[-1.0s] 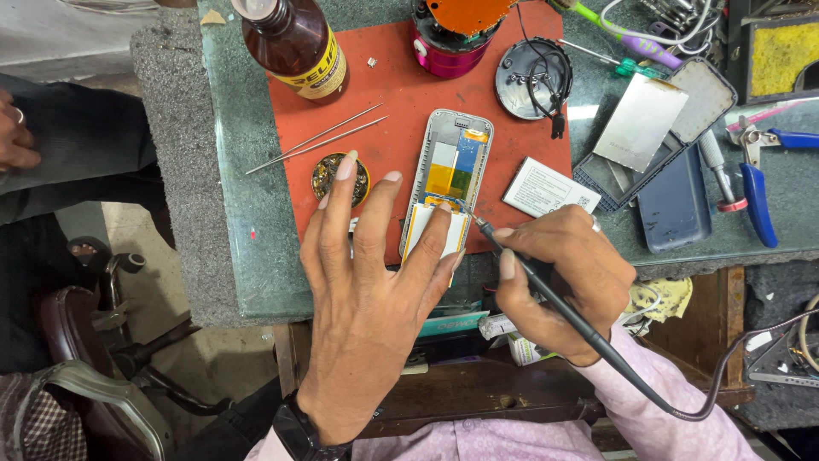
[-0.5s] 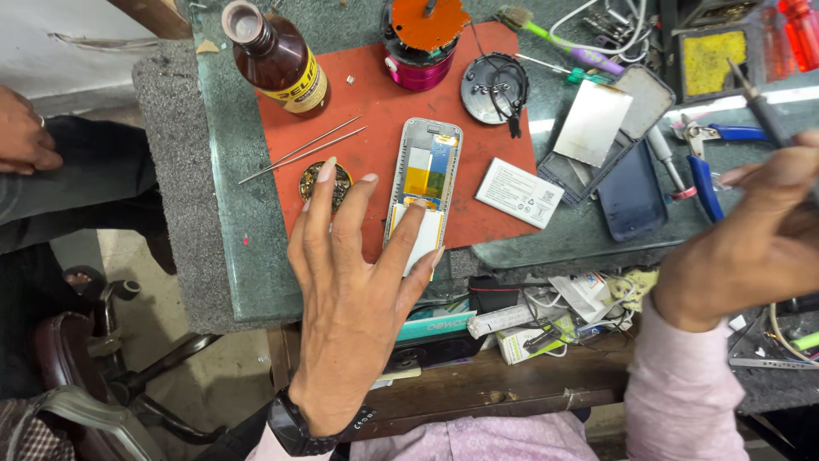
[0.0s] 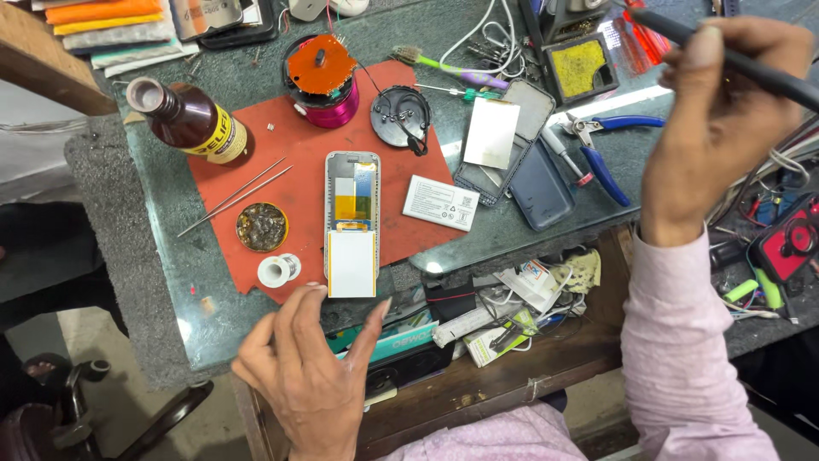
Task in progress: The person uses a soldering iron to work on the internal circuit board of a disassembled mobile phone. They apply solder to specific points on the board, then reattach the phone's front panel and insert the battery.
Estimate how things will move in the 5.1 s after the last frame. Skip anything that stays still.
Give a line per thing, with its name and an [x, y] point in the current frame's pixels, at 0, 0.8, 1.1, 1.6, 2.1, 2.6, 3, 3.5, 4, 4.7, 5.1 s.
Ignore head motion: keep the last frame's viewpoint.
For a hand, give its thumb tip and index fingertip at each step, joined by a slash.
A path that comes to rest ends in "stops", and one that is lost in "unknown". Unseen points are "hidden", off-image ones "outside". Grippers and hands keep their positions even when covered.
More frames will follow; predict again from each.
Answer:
black soldering iron: [736, 61] [652, 9] stops
white keypad mobile phone: [352, 215] [354, 211] [354, 208] [351, 207] [352, 205] [351, 205] [352, 208] [356, 210] [356, 205] [368, 201] [411, 263]
phone LCD screen: [352, 264] [352, 260] [351, 256] [347, 257] [346, 256] [343, 256] [348, 224] [352, 188] [353, 181] [372, 188] hidden
phone battery: [440, 204] [440, 204] [440, 204] [440, 204] [440, 204] [440, 204] [440, 204] [440, 204] [435, 202] [454, 213] [511, 254]
left hand: [382, 305]/[318, 284] [381, 300]/[316, 274] [379, 297]/[311, 272] [375, 294]/[305, 272] [374, 291]/[301, 270] [372, 286]/[300, 268] [346, 248]/[309, 208] [340, 215]/[313, 164] [363, 210]/[335, 198] [395, 216]/[350, 192] [409, 279]/[405, 226]
right hand: [706, 40]/[708, 49] [392, 245]/[370, 200] [397, 249]/[370, 185] [395, 254]/[339, 215] [416, 244]/[356, 215] [419, 235]/[361, 217] [421, 228]/[388, 191] [427, 211]/[404, 164] [460, 210]/[460, 190] [466, 224]/[468, 210] [525, 261]/[521, 244]

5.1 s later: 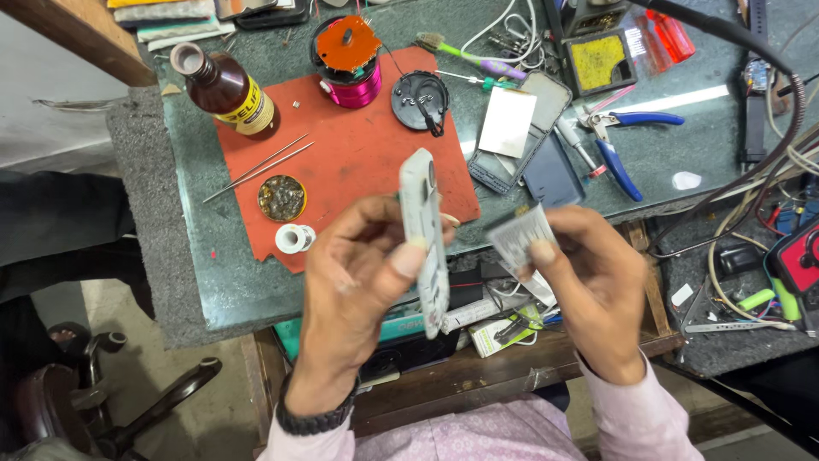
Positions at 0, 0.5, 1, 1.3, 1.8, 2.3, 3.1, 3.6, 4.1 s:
white keypad mobile phone: [424, 241] [434, 254] [439, 270] [462, 280] [441, 202] [402, 163] [414, 160] [415, 157] [410, 167]
phone LCD screen: hidden hidden hidden hidden [423, 162] [397, 143] [410, 141] [408, 140] [404, 151]
phone battery: [522, 238] [475, 265] [450, 267] [471, 282] hidden hidden hidden hidden hidden
left hand: [421, 246]/[420, 202] [401, 248]/[443, 212] [405, 274]/[453, 229] [427, 301]/[465, 246] [440, 216]/[428, 185] [403, 193]/[384, 151] [311, 240]/[283, 210] [601, 206]/[648, 167] [668, 168]/[700, 138]
right hand: [536, 244]/[533, 228] [506, 286]/[501, 274] [447, 319]/[449, 283] [459, 316]/[493, 265] [448, 267]/[460, 206] [440, 208]/[427, 160] [440, 204]/[428, 158] [439, 199]/[435, 143] [433, 198]/[424, 144]

